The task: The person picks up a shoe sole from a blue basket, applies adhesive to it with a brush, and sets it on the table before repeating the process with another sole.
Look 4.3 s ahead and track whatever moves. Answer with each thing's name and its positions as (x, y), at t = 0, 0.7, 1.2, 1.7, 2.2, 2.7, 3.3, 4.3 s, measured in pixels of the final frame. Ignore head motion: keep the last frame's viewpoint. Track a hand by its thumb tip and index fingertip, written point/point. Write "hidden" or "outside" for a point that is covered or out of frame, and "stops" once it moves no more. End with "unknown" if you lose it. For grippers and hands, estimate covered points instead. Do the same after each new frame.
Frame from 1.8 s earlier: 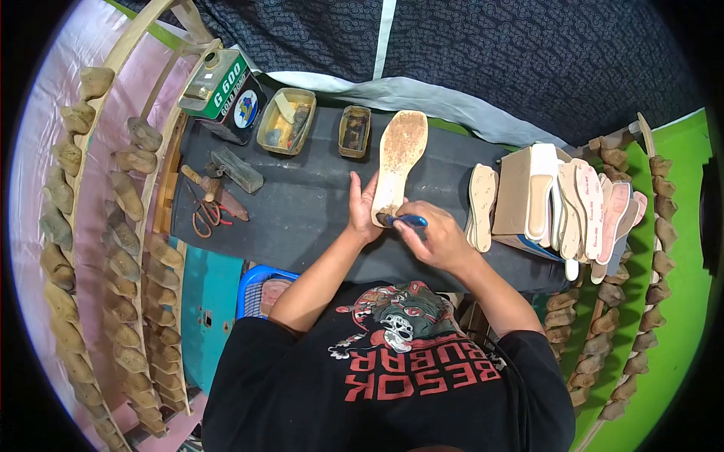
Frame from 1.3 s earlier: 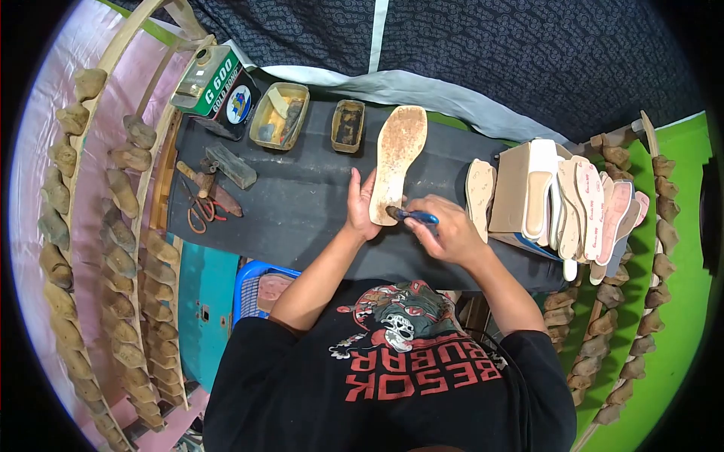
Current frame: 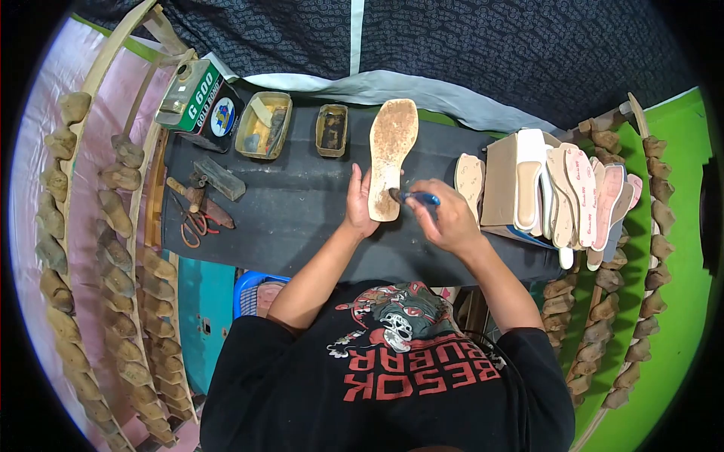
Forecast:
blue-handled glue brush: (415, 197) (408, 224) (405, 216) (412, 191) (432, 199) (435, 205) (439, 185) (427, 215)
left hand: (350, 164)/(389, 160) (352, 170)/(396, 169) (342, 172)/(399, 177) (344, 169)/(403, 169) (363, 156)/(402, 160) (369, 157)/(405, 158) (370, 159)/(404, 160) (374, 160)/(409, 159)
right hand: (411, 204)/(415, 192) (405, 229)/(409, 217) (402, 217)/(405, 206) (407, 191)/(413, 184) (429, 199)/(433, 192) (432, 204)/(438, 195) (435, 187)/(441, 179) (425, 216)/(429, 207)

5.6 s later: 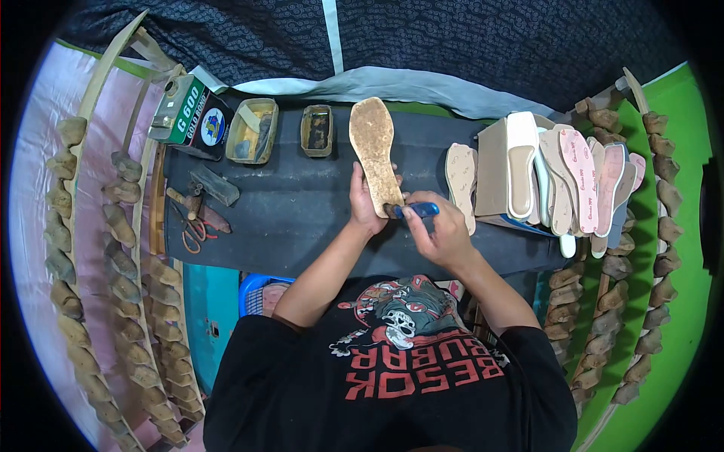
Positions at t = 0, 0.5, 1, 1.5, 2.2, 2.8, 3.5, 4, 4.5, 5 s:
tan insole with brown speckled surface: (376, 158) (364, 195) (345, 220) (327, 214) (350, 209) (398, 226) (332, 288) (284, 319) (294, 345) (285, 342)
blue-handled glue brush: (412, 210) (402, 185) (359, 151) (325, 145) stops
left hand: (354, 164)/(388, 159) (346, 201)/(378, 196) (327, 223)/(355, 224) (310, 214)/(337, 220) (333, 211)/(358, 211) (387, 234)/(392, 218) (319, 304)/(317, 284) (286, 335)/(281, 324) (303, 354)/(297, 349) (294, 352)/(294, 349)
right hand: (409, 211)/(412, 201) (397, 190)/(399, 178) (357, 161)/(355, 149) (316, 155)/(316, 138) (385, 188)/(384, 174) (414, 224)/(403, 217) (345, 287)/(338, 284) (297, 319)/(289, 317) (301, 345)/(294, 342) (293, 343)/(290, 338)

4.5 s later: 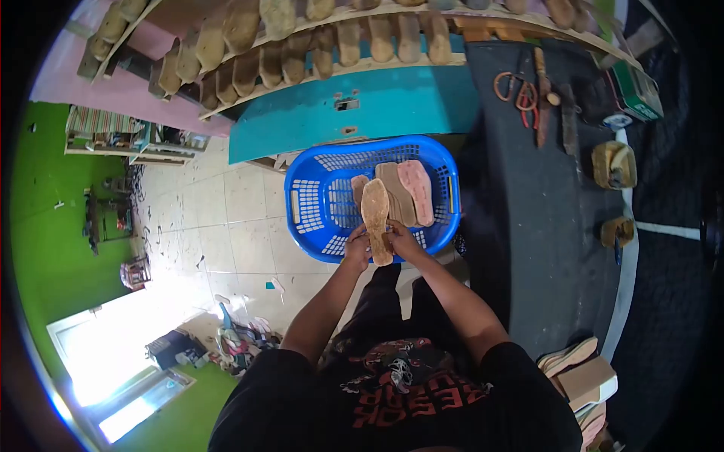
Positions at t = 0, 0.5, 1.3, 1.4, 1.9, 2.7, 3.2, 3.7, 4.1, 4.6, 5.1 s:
tan insole with brown speckled surface: (376, 221) (363, 201) (371, 202) (371, 202) (371, 202) hidden hidden hidden hidden hidden hidden
beige insole with small printed marks: (569, 357) (569, 357) (569, 357) (569, 357) (569, 357) (570, 356) (565, 356) (565, 357) (565, 317) (560, 293) (557, 278)
left hand: (368, 235)/(367, 224) (356, 217)/(353, 213) (396, 230)/(402, 228) (414, 232)/(420, 229) (529, 320)/(527, 321) (564, 376)/(564, 364) (569, 369)/(563, 359) (584, 349)/(568, 353) (588, 312)/(574, 337) (581, 293)/(579, 309) (577, 275)/(578, 292)
right hand: (385, 234)/(381, 222) (369, 215)/(370, 207) (414, 231)/(413, 224) (434, 234)/(432, 225) (518, 336)/(521, 327) (548, 378)/(558, 383) (553, 370)/(554, 378) (555, 371)/(554, 379) (570, 348)/(569, 353) (601, 311)/(611, 308) (619, 259)/(624, 252)

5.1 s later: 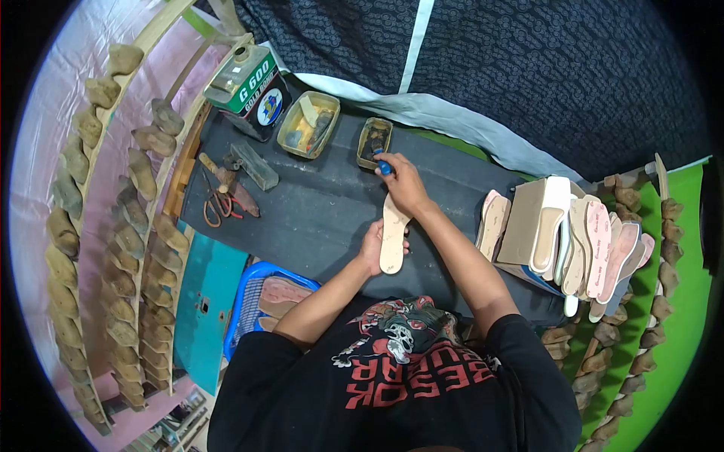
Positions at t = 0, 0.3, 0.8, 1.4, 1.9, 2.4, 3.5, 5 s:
blue-handled glue brush: (381, 162) (392, 152) (402, 148) (405, 147) (434, 162) (466, 187) (467, 194) (477, 219)
beige insole with small printed marks: (394, 226) (396, 221) (395, 221) (388, 219) (405, 220) (431, 228) (430, 225) (442, 240)
left hand: (383, 219)/(404, 222) (382, 215)/(403, 222) (382, 213)/(403, 221) (375, 212)/(396, 218) (393, 213)/(414, 219) (427, 218)/(444, 228) (423, 216)/(438, 221) (438, 231)/(450, 229)
right hand: (381, 171)/(380, 159) (390, 157)/(390, 147) (406, 148)/(407, 147) (412, 144)/(409, 148) (444, 158)/(439, 162) (471, 185)/(473, 192) (471, 196)/(473, 192) (477, 225)/(482, 218)

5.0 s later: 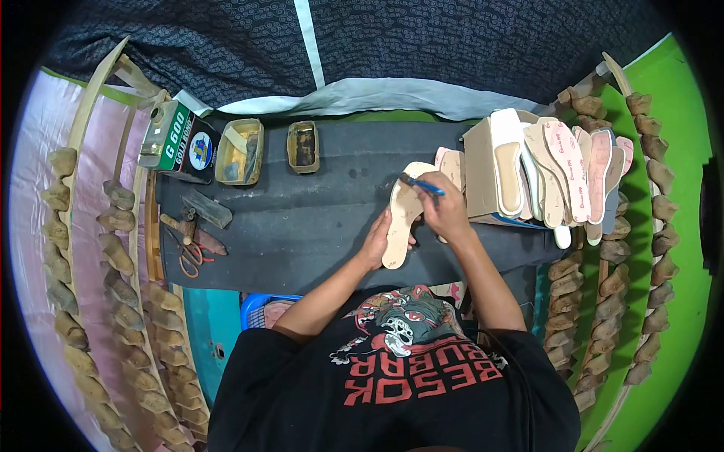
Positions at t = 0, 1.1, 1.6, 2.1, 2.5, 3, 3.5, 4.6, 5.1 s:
blue-handled glue brush: (422, 184) (417, 166) (439, 160) (424, 160) (412, 177) (414, 180) (434, 162) (417, 174) (420, 173)
beige insole with small printed marks: (404, 215) (396, 214) (399, 209) (391, 208) (384, 204) (391, 206) stops
left hand: (388, 209)/(404, 202) (381, 210)/(398, 202) (382, 207)/(399, 197) (375, 205)/(392, 197) (368, 202)/(386, 193) (375, 202)/(390, 192) stops
right hand: (420, 191)/(422, 182) (412, 172)/(414, 163) (434, 165)/(437, 158) (421, 164)/(424, 157) (414, 180)/(414, 173) (412, 184)/(414, 175) (428, 164)/(434, 156) (409, 176)/(416, 169) (412, 174)/(419, 169)

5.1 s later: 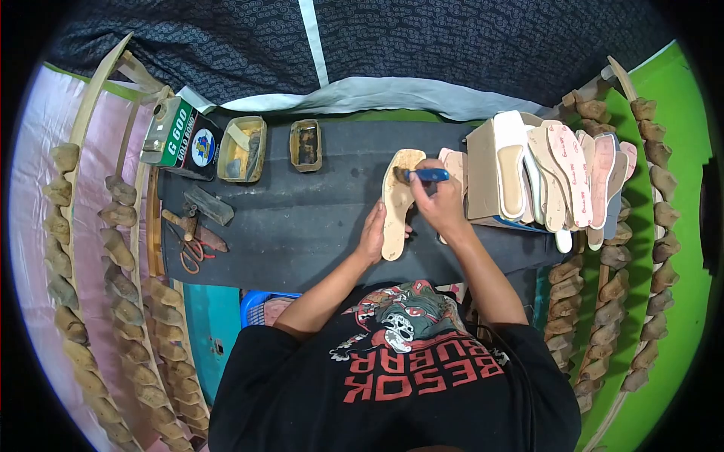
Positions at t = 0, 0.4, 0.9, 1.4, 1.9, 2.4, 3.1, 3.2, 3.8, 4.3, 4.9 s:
blue-handled glue brush: (422, 174) (427, 175) (437, 168) (443, 167) (435, 169) (440, 168) (403, 202) (409, 194) (423, 187) (415, 185) (403, 188)
right hand: (414, 176)/(421, 170) (419, 175)/(425, 170) (429, 169)/(434, 165) (436, 165)/(440, 163) (429, 165)/(432, 161) (432, 166)/(437, 161) (400, 207)/(401, 197) (405, 199)/(406, 189) (414, 185)/(421, 181) (408, 185)/(413, 181) (402, 195)/(399, 183)

